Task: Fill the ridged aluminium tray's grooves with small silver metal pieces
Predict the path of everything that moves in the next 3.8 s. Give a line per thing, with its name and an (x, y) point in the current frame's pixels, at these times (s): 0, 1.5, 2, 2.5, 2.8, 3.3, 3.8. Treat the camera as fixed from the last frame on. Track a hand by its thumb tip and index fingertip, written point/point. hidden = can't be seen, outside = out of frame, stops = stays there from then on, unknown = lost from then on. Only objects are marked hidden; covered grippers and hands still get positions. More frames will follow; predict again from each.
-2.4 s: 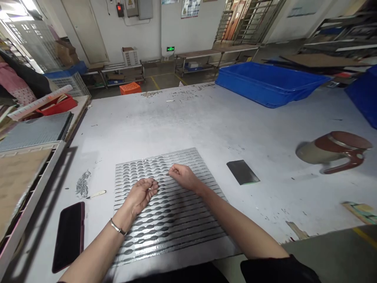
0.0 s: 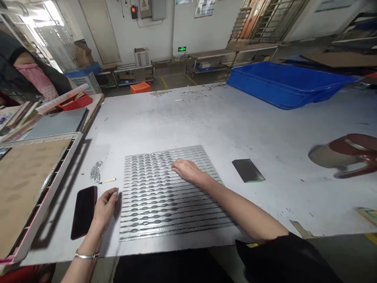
ridged aluminium tray: (171, 191) (177, 199) (146, 158) (60, 175) (29, 197) (26, 205) (31, 200)
left hand: (121, 194)/(116, 192) (121, 190)/(123, 193) (98, 194)/(103, 203) outside outside outside outside

